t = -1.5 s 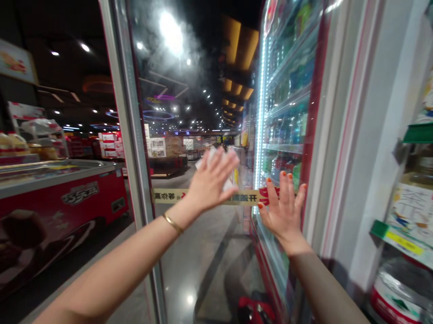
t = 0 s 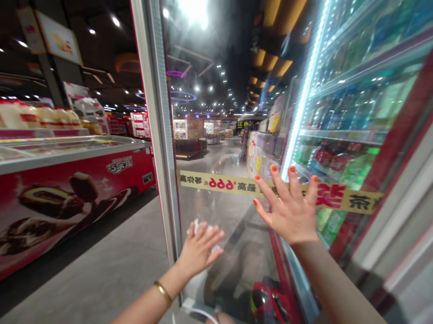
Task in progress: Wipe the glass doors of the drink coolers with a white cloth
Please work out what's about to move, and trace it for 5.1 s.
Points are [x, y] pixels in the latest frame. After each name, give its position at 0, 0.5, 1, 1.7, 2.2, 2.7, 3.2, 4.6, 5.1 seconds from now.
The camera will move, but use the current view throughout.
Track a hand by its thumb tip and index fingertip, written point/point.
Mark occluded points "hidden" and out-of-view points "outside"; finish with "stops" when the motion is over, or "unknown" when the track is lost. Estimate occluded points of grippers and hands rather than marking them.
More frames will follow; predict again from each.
white cloth: [198, 230] [209, 230] [232, 175] [252, 165] [281, 176] [314, 208] [285, 176] [248, 174] [338, 143]
left hand: [223, 241]/[229, 226] [232, 256]/[246, 241] [248, 205]/[263, 186] [270, 195]/[293, 175] [292, 199]/[319, 192] [325, 208]/[341, 195] [296, 209]/[324, 188] [228, 197]/[219, 170] [218, 185]/[216, 162]
right hand: [255, 198]/[258, 176] [254, 198]/[258, 176] [287, 199]/[293, 177] [298, 199]/[329, 180] [312, 207]/[351, 193] [329, 223]/[386, 207] [328, 214]/[366, 195] [245, 195]/[253, 166] [273, 171]/[324, 127]

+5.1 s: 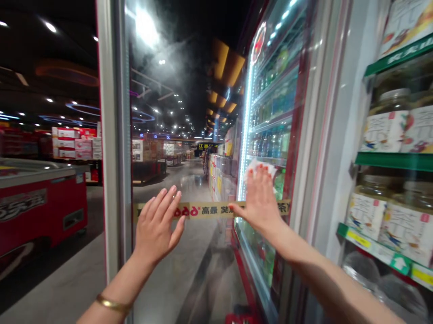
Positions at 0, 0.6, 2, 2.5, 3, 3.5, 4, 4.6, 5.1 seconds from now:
white cloth: [261, 173] [286, 133] [166, 139] [218, 112] [278, 171] [279, 209] [234, 264] [218, 299] [259, 259]
left hand: [183, 213]/[181, 192] [179, 196]/[175, 174] [180, 188]/[168, 164] [179, 189]/[168, 165] [180, 190]/[169, 166] [181, 192]/[166, 165] [181, 256]/[173, 237] [172, 267]/[170, 244] [169, 268]/[167, 249]
right hand: [228, 194]/[253, 163] [238, 159]/[260, 130] [171, 148]/[155, 129] [199, 135]/[201, 108] [247, 196]/[258, 170] [241, 225]/[258, 204] [209, 281]/[211, 253] [202, 313]/[207, 283] [234, 270]/[242, 246]

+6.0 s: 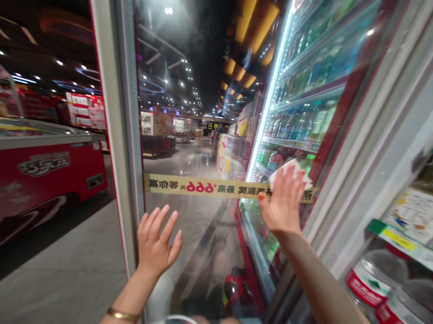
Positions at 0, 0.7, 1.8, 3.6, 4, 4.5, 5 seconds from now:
white cloth: [290, 178] [200, 202] [287, 131] hidden [254, 227] [245, 202] [229, 206]
left hand: [181, 229]/[177, 215] [185, 224]/[178, 208] [180, 221]/[176, 205] [188, 213]/[183, 192] [187, 211]/[181, 191] [192, 211]/[182, 185] [191, 212]/[183, 187]
right hand: [250, 199]/[269, 177] [204, 213]/[187, 189] [237, 157]/[255, 125] unknown

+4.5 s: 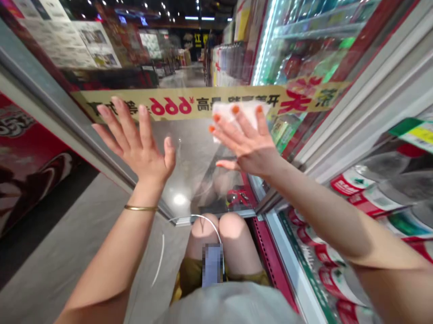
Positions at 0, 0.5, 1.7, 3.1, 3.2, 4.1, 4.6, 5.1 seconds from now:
white cloth: [239, 120] [216, 125] hidden [312, 95] [313, 96] [287, 153] [292, 138] [297, 148]
left hand: [173, 140]/[145, 107] [173, 142]/[143, 107] [169, 139]/[130, 113] [141, 106]/[98, 56] [140, 105]/[95, 55] [140, 110]/[83, 51] [147, 138]/[106, 98] [159, 157]/[132, 133]
right hand: [224, 147]/[222, 106] [210, 143]/[191, 122] unknown

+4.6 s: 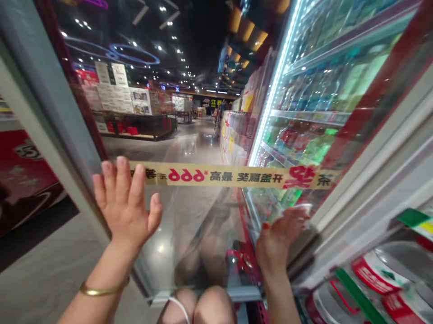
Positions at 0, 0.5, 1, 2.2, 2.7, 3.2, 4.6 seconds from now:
white cloth: [296, 214] [303, 223] [306, 225] [232, 244] [257, 242] hidden [143, 84]
left hand: [158, 196]/[140, 171] [162, 213]/[147, 195] [164, 215]/[147, 196] [165, 214]/[147, 193] [166, 213]/[148, 193] [167, 211]/[150, 194] [143, 235]/[110, 214]
right hand: [261, 224]/[286, 210] [269, 228]/[299, 219] [268, 229]/[300, 222] [210, 260]/[214, 240] [232, 247]/[243, 230] unknown

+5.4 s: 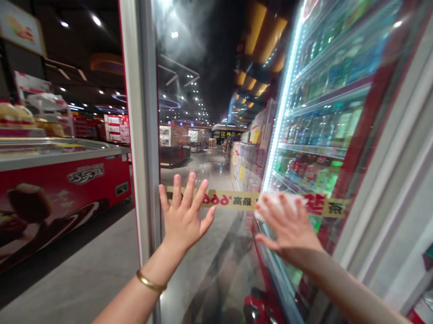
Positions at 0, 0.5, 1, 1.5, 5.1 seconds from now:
white cloth: [280, 206] [317, 196] [336, 201] [344, 208] [267, 286]
right hand: [259, 231]/[257, 205] [281, 219]/[289, 197] [285, 216]/[305, 195] [296, 219]/[327, 202] [238, 287]/[261, 276]

